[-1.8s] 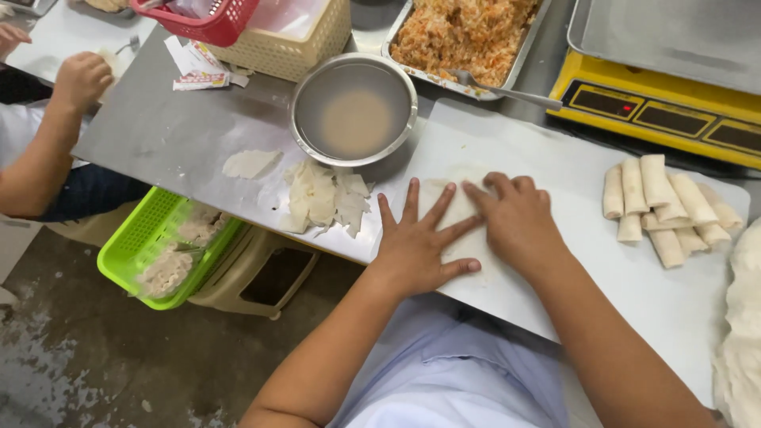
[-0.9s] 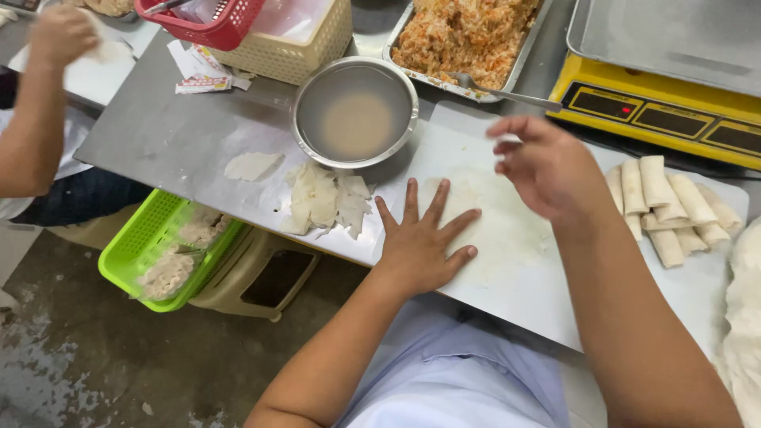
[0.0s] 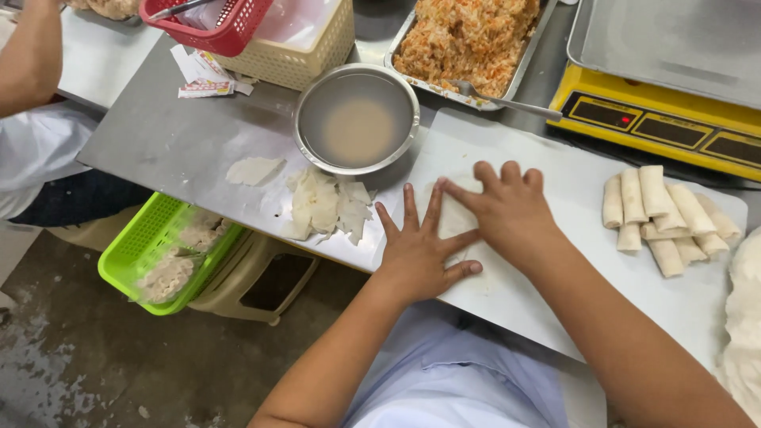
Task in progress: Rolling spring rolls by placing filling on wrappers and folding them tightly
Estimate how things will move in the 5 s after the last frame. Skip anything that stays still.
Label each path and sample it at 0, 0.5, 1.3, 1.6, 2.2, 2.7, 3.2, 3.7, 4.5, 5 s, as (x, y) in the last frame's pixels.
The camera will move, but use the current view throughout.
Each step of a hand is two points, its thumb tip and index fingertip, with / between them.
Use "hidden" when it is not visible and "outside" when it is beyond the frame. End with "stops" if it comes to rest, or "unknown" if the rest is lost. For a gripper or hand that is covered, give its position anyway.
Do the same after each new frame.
metal fork: (504, 102) (504, 102) (504, 102) (504, 102) (504, 102) (504, 102) (502, 93) (532, 127) (558, 187) (514, 94)
left hand: (486, 266)/(479, 233) (484, 268)/(479, 231) (452, 254)/(451, 197) (461, 270)/(457, 201) (441, 244)/(454, 195) (446, 248)/(444, 212) (469, 318)/(464, 253) (460, 309)/(467, 278) (466, 269)/(463, 264) (459, 267)/(463, 273)
right hand: (485, 218)/(448, 184) (482, 198)/(443, 168) (507, 242)/(479, 236) (518, 266)/(467, 240) (505, 302)/(455, 289) (469, 296)/(442, 279) (510, 102)/(498, 97) (564, 138)/(548, 128) (595, 209)/(568, 188) (546, 105)/(535, 104)

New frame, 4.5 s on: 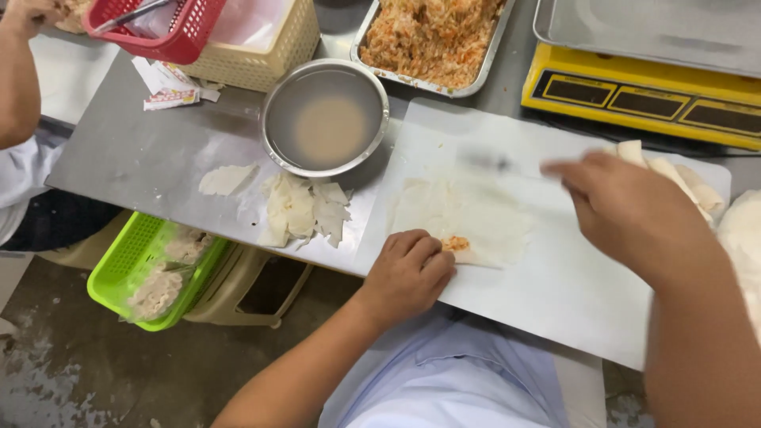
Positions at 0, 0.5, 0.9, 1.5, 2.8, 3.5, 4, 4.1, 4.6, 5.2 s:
metal fork: (535, 172) (486, 77) (518, 117) (492, 257) (485, 80) stops
patched spring roll wrapper: (461, 224) (460, 224) (460, 224) (460, 224) (460, 208) (455, 207) (455, 205) (455, 200) (474, 207) (468, 199)
left hand: (447, 265)/(444, 260) (442, 263)/(445, 269) (452, 268)/(433, 241) (467, 261)/(444, 238) (438, 246)/(444, 221) (427, 210)/(423, 204) (424, 231)/(417, 233) (419, 233)/(419, 226) (439, 231)/(442, 222) (449, 229)/(457, 215)
right hand: (575, 192)/(547, 172) (520, 86)/(508, 86) (569, 115)/(545, 112) (537, 267)/(508, 252) (452, 239)/(452, 228) (492, 209)/(489, 203) (457, 225)/(446, 212) (459, 218)/(449, 208) (494, 246)/(484, 226) (473, 240)/(466, 228)

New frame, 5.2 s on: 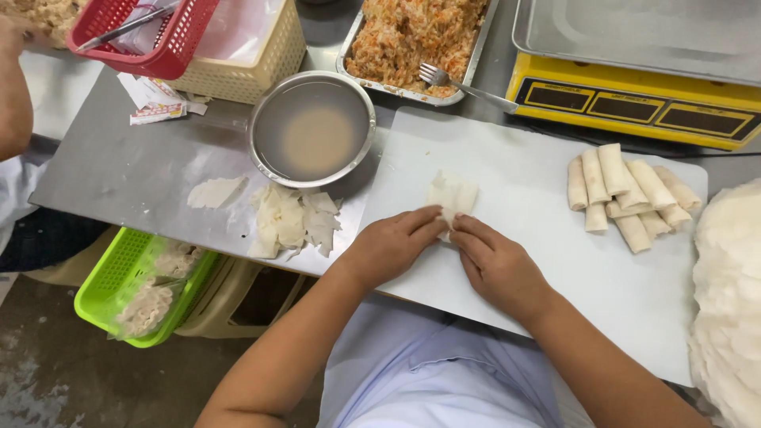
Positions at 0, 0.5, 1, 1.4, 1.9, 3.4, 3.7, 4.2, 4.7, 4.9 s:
patched spring roll wrapper: (452, 207) (457, 243) (456, 239) (463, 269) (468, 271) (471, 270) (467, 263) (467, 254) (472, 247) (469, 231)
left hand: (435, 237)/(443, 223) (448, 256)/(452, 250) (453, 260)/(458, 247) (458, 284)/(460, 270) (457, 291)/(459, 277) (456, 282)/(461, 272) (457, 270)/(458, 263) (453, 256)/(449, 250) (453, 235)/(458, 229) (457, 229)/(458, 223)
right hand: (459, 247)/(452, 236) (462, 268)/(464, 257) (469, 238)/(468, 228) (454, 193)/(442, 168) (442, 182)/(400, 163) (543, 280)/(497, 265) (476, 277)/(473, 271) (480, 266)/(482, 254) (484, 234)/(488, 235) (480, 221)/(485, 222)

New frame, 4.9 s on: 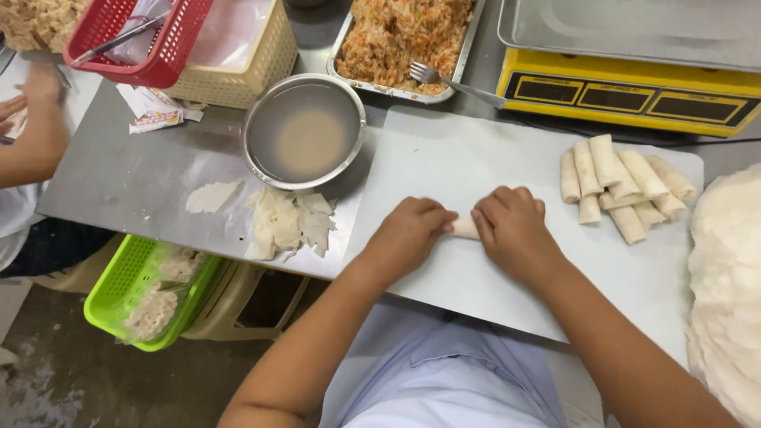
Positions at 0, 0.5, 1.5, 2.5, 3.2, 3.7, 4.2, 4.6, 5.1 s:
metal fork: (457, 86) (457, 86) (457, 86) (457, 86) (423, 80) (480, 110) (504, 194) (487, 247) (486, 265)
patched spring roll wrapper: (465, 227) (473, 272) (546, 144) stops
spring roll wrapper: hidden outside (658, 303) (437, 224) (437, 224) (437, 224) (444, 232) (444, 228) (438, 229)
left hand: (450, 225)/(451, 219) (461, 276)/(465, 258) (593, 273)/(595, 211) (469, 290)/(479, 263) (464, 286)/(478, 260) (451, 298)/(450, 263) (405, 216)/(422, 189) (394, 215)/(422, 183) (414, 286)/(425, 293)
right hand: (474, 216)/(480, 217) (490, 282)/(483, 263) (744, 282)/(701, 267) (474, 103)/(459, 88) (461, 88)/(421, 82) (528, 134)/(498, 115) (551, 229)/(520, 200) (554, 284)/(519, 257) (528, 273)/(505, 265)

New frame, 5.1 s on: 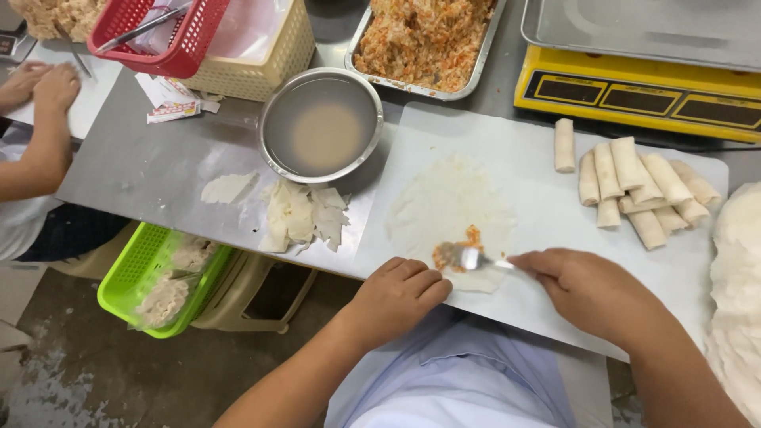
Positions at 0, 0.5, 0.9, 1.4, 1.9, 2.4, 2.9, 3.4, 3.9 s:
metal fork: (499, 264) (503, 187) (477, 81) (488, 88) stops
spring roll wrapper: (453, 224) (453, 224) (459, 203) (444, 214) (452, 218) (449, 212) (448, 213) (439, 212) (459, 210)
left hand: (427, 282)/(437, 289) (435, 291)/(440, 297) (433, 213)/(440, 201) (460, 260)/(457, 233) (417, 218)/(430, 202) (452, 265)/(449, 238) (432, 256)/(436, 244) (423, 236)/(404, 228) (450, 238)/(451, 234)
right hand: (543, 273)/(518, 264) (558, 213)/(520, 190) (492, 130)/(480, 125) (415, 131)/(418, 132) (466, 164)/(453, 165) (464, 259)/(468, 242) (476, 232)/(480, 236) (464, 227)/(452, 218) (500, 255)/(485, 229)

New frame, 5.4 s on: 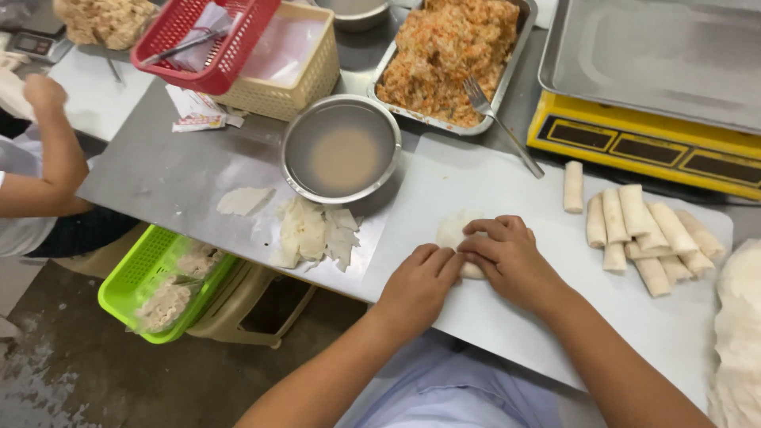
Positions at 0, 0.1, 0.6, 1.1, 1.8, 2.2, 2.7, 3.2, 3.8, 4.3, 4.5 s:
spring roll wrapper: (466, 247) (462, 251) (457, 267) (461, 267) (465, 276) (470, 290) (468, 283) (468, 288) (466, 267) (469, 261) (468, 256)
left hand: (455, 271)/(460, 261) (455, 272)/(458, 263) (446, 288)/(454, 281) (454, 288)/(456, 284) (453, 302)/(456, 301) (458, 303)/(457, 301) (457, 310)/(457, 306) (458, 312)/(452, 308) (452, 290)/(456, 282) (453, 278)/(459, 269) (452, 260)/(452, 256)
right hand: (465, 252)/(458, 246) (459, 241)/(451, 228) (414, 169)/(382, 143) (422, 170)/(377, 128) (500, 235)/(449, 219) (496, 252)/(441, 233) (540, 270)/(480, 240) (506, 272)/(447, 248) (473, 293)/(474, 287) (478, 285)/(476, 272) (483, 263)/(487, 264)

